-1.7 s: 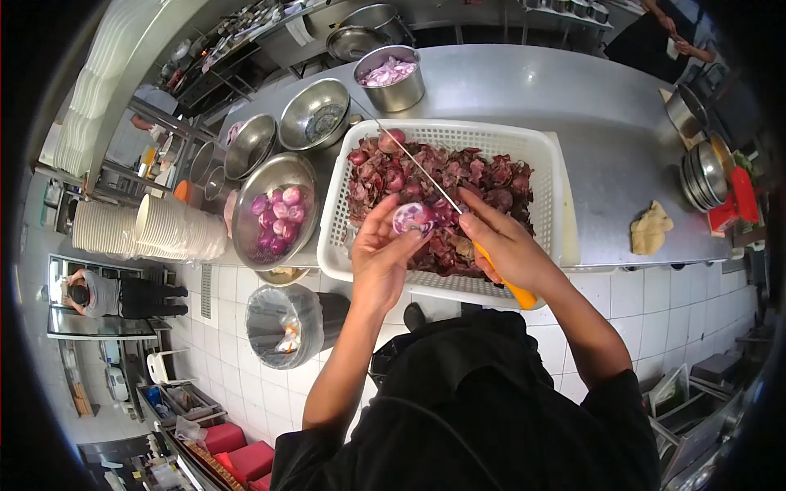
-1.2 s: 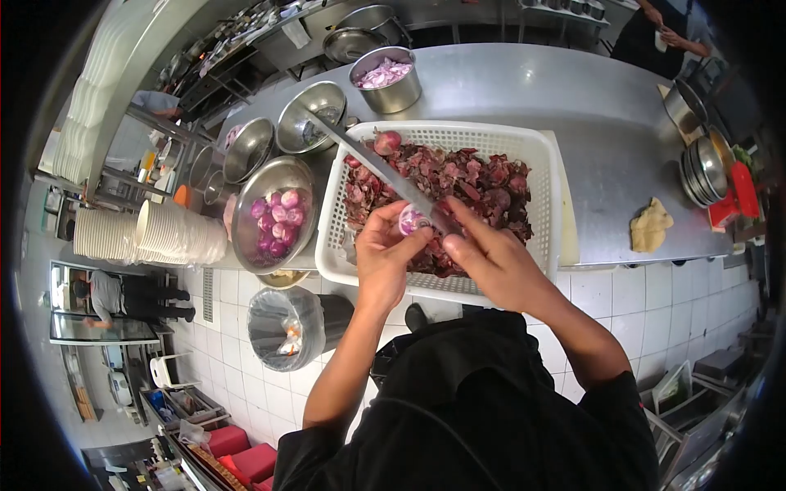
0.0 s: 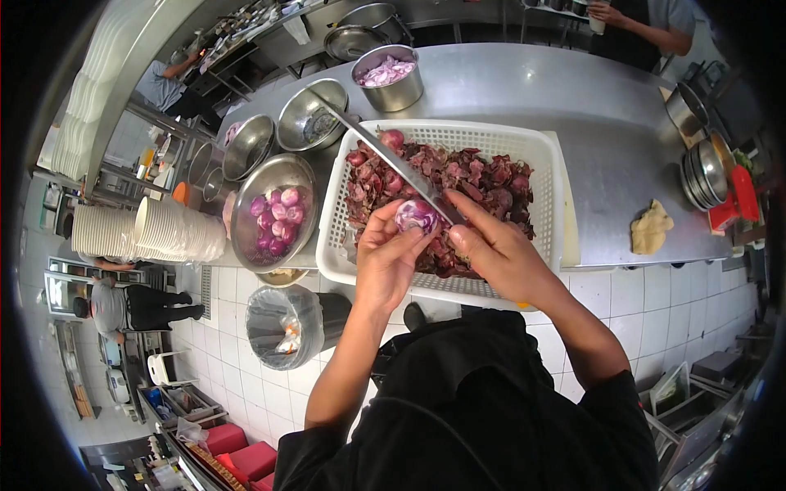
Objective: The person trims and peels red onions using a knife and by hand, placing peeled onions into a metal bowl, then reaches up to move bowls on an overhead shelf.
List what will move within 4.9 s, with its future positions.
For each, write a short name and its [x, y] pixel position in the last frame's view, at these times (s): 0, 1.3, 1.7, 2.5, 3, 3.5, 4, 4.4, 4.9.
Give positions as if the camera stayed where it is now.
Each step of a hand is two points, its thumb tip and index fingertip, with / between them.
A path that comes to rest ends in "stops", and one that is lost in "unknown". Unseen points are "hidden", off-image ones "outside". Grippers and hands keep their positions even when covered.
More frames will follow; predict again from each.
large knife with orange handle: [418, 184] [448, 183] [444, 198] [483, 201] [486, 205] [518, 199] [456, 215] [438, 235] [443, 237]
red onion: [416, 218] [396, 228] [378, 236] [279, 224] hidden hidden hidden hidden hidden
red onion: [391, 141] [391, 141] [391, 141] [391, 141] [389, 141] [388, 142] [385, 184] [378, 209] [386, 208]
left hand: [415, 233]/[403, 202] [386, 247]/[386, 203] [368, 249]/[367, 214] [291, 228]/[282, 217] [372, 159]/[380, 137] [391, 155]/[389, 130] [402, 192]/[386, 165] [385, 211]/[378, 194] [398, 209]/[390, 196]
right hand: [454, 235]/[456, 199] [470, 203]/[464, 221] [465, 209]/[473, 236] [481, 238]/[490, 222] [479, 270]/[489, 246] [529, 266]/[529, 236] [504, 282]/[509, 231] [494, 296]/[495, 243] [500, 298]/[504, 243]

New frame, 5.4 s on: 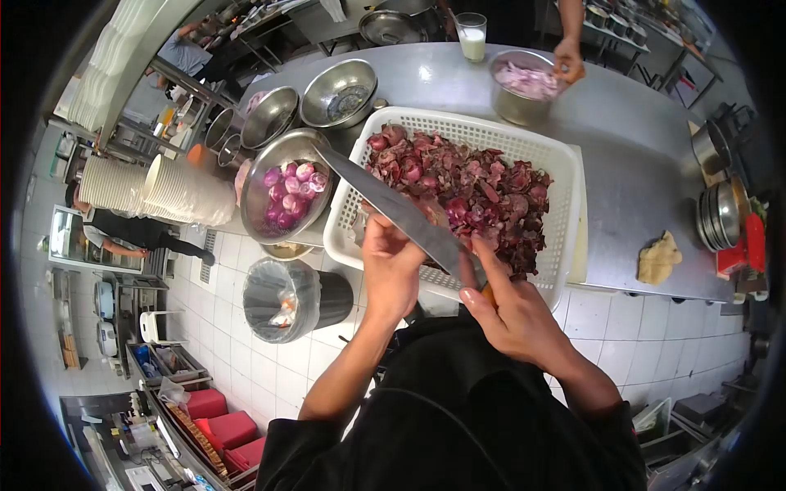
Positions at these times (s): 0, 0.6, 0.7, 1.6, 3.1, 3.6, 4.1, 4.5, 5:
large knife with orange handle: [418, 228] [402, 236] [406, 240] [385, 211] [467, 207] [432, 207] [432, 217] [412, 220] [403, 223]
red onion: hidden hidden hidden [398, 249] [413, 228] [418, 224] [417, 234] [408, 232] [400, 237]
left hand: [431, 234]/[411, 211] [428, 255]/[410, 223] [423, 257]/[407, 227] [427, 258]/[402, 238] [390, 227]/[403, 202] [396, 227]/[401, 199] [409, 233]/[410, 210] [404, 230]/[412, 202] [405, 232]/[403, 213]
right hand: [469, 295]/[483, 236] [450, 295]/[463, 233] [450, 291]/[465, 227] [437, 273]/[443, 217] [482, 220]/[483, 204] [459, 249]/[444, 219] [456, 251]/[439, 223] [450, 277]/[461, 236] [445, 285]/[461, 236]

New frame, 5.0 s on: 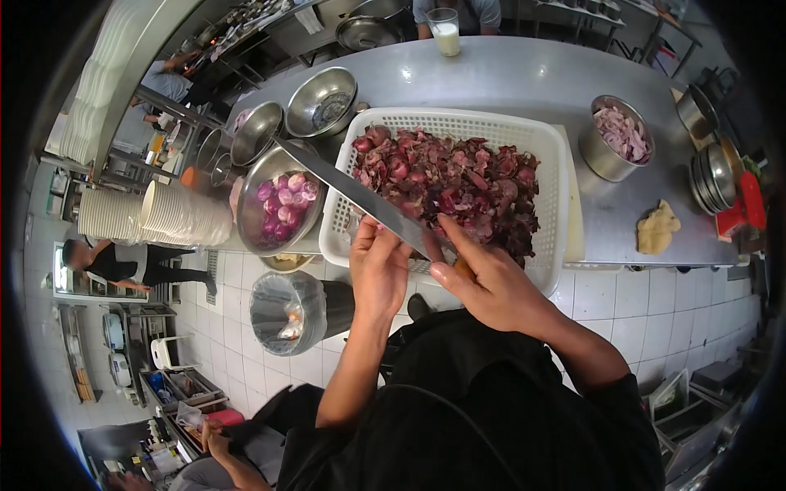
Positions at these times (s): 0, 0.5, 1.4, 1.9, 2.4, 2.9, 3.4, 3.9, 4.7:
large knife with orange handle: [391, 217] [389, 196] [446, 192] [385, 207] [380, 213] [375, 210] [447, 194] [437, 194] [368, 219]
red onion: [389, 231] [406, 237] [399, 224] [388, 229] [391, 228] [394, 227] [397, 226] [398, 224] hidden
left hand: [394, 226]/[391, 208] [413, 243]/[407, 218] [394, 235]/[392, 200] [398, 232]/[399, 207] [400, 232]/[398, 215] [403, 238]/[391, 214] [385, 240]/[385, 202] [400, 239]/[387, 204] [409, 238]/[388, 212]
right hand: [438, 272]/[450, 224] [427, 248]/[441, 208] [462, 219]/[469, 184] [433, 270]/[446, 213] [427, 272]/[438, 209] [423, 266]/[429, 213] [463, 203]/[457, 219] [462, 223]/[468, 194] [429, 275]/[432, 214]

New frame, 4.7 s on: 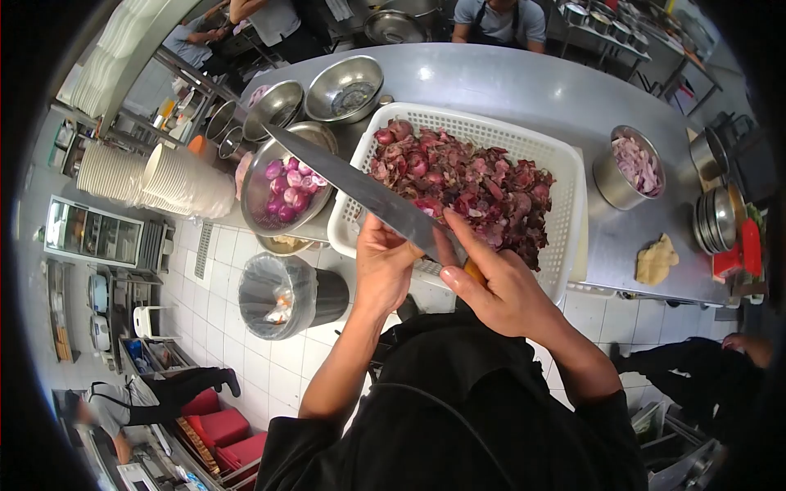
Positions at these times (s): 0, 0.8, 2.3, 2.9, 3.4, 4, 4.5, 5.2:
large knife with orange handle: [393, 211] [398, 207] [406, 207] [450, 203] [467, 200] [408, 199] [404, 203] [432, 205]
red onion: hidden [399, 234] hidden [425, 232] [422, 223] [410, 231] [417, 227] [425, 221]
left hand: [429, 236]/[412, 208] [424, 240]/[407, 216] [429, 231]/[428, 209] [425, 251]/[419, 209] [417, 235]/[415, 199] [434, 232]/[424, 207] [436, 228]/[423, 210] [424, 236]/[412, 205]
right hand: [448, 276]/[457, 216] [443, 267]/[451, 213] [454, 268]/[468, 207] [474, 234]/[461, 239] [482, 225]/[485, 206] [451, 270]/[466, 217] [444, 270]/[462, 218] [465, 237]/[446, 225]

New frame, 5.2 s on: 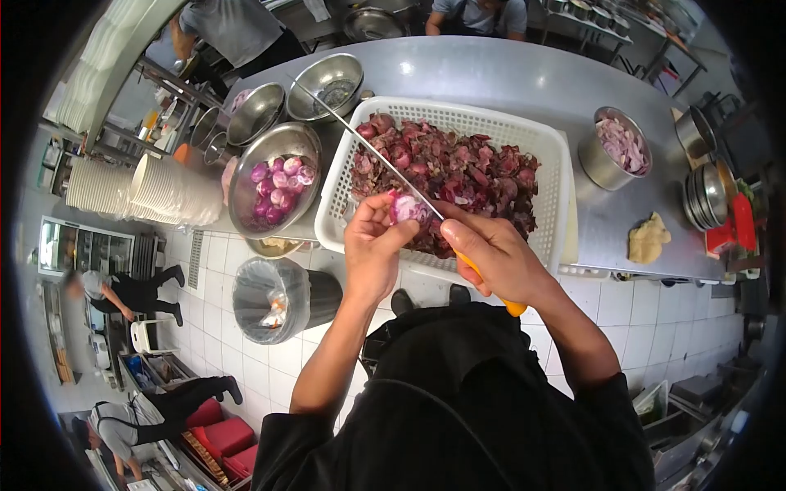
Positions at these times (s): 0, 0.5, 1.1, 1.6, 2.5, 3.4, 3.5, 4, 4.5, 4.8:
large knife with orange handle: [415, 191] [453, 176] [416, 176] [400, 181] [456, 181] [397, 188] [396, 188] [453, 192] [447, 172] [392, 184]
red onion: [410, 210] [407, 208] [419, 204] [421, 205] [425, 205] [412, 208] [411, 209] [411, 211] [417, 209] [411, 226]
left hand: [410, 225]/[396, 194] [399, 221]/[397, 188] [423, 210]/[422, 188] [428, 209]/[428, 191] [415, 214]/[418, 179] [415, 223]/[410, 177] [415, 223]/[410, 177] [402, 217]/[408, 186] [401, 212]/[421, 194] [402, 217]/[418, 198]
right hand: [450, 221]/[431, 212] [471, 198]/[463, 189] [461, 238]/[475, 188] [447, 242]/[460, 190] [481, 214]/[469, 193] [452, 256]/[449, 213] [451, 255]/[448, 212] [465, 213]/[454, 193] [476, 225]/[475, 194] [452, 254]/[458, 200]

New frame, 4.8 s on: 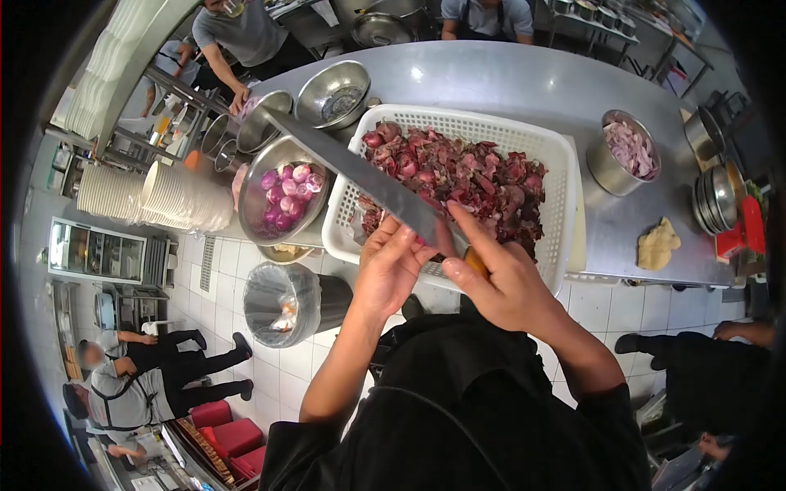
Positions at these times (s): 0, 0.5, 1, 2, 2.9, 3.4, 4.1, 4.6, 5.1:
large knife with orange handle: [393, 196] [381, 209] [381, 212] [476, 193] [400, 205] [469, 189] [417, 186] [426, 191] [475, 187]
red onion: [413, 237] hidden hidden [424, 220] [406, 233] [415, 232] [428, 221] [431, 221] [415, 213]
left hand: [404, 229]/[420, 210] [403, 229]/[417, 218] [398, 222]/[414, 216] [409, 223]/[416, 201] [422, 236]/[422, 213] [407, 244]/[405, 209] [437, 237]/[432, 200] [438, 240]/[433, 204] [418, 227]/[407, 191]
right hand: [452, 266]/[459, 211] [442, 274]/[450, 210] [438, 269]/[442, 210] [489, 218]/[484, 207] [445, 266]/[451, 216] [484, 211]/[474, 236] [468, 261]/[472, 213] [467, 249]/[462, 210] [490, 211]/[475, 199]

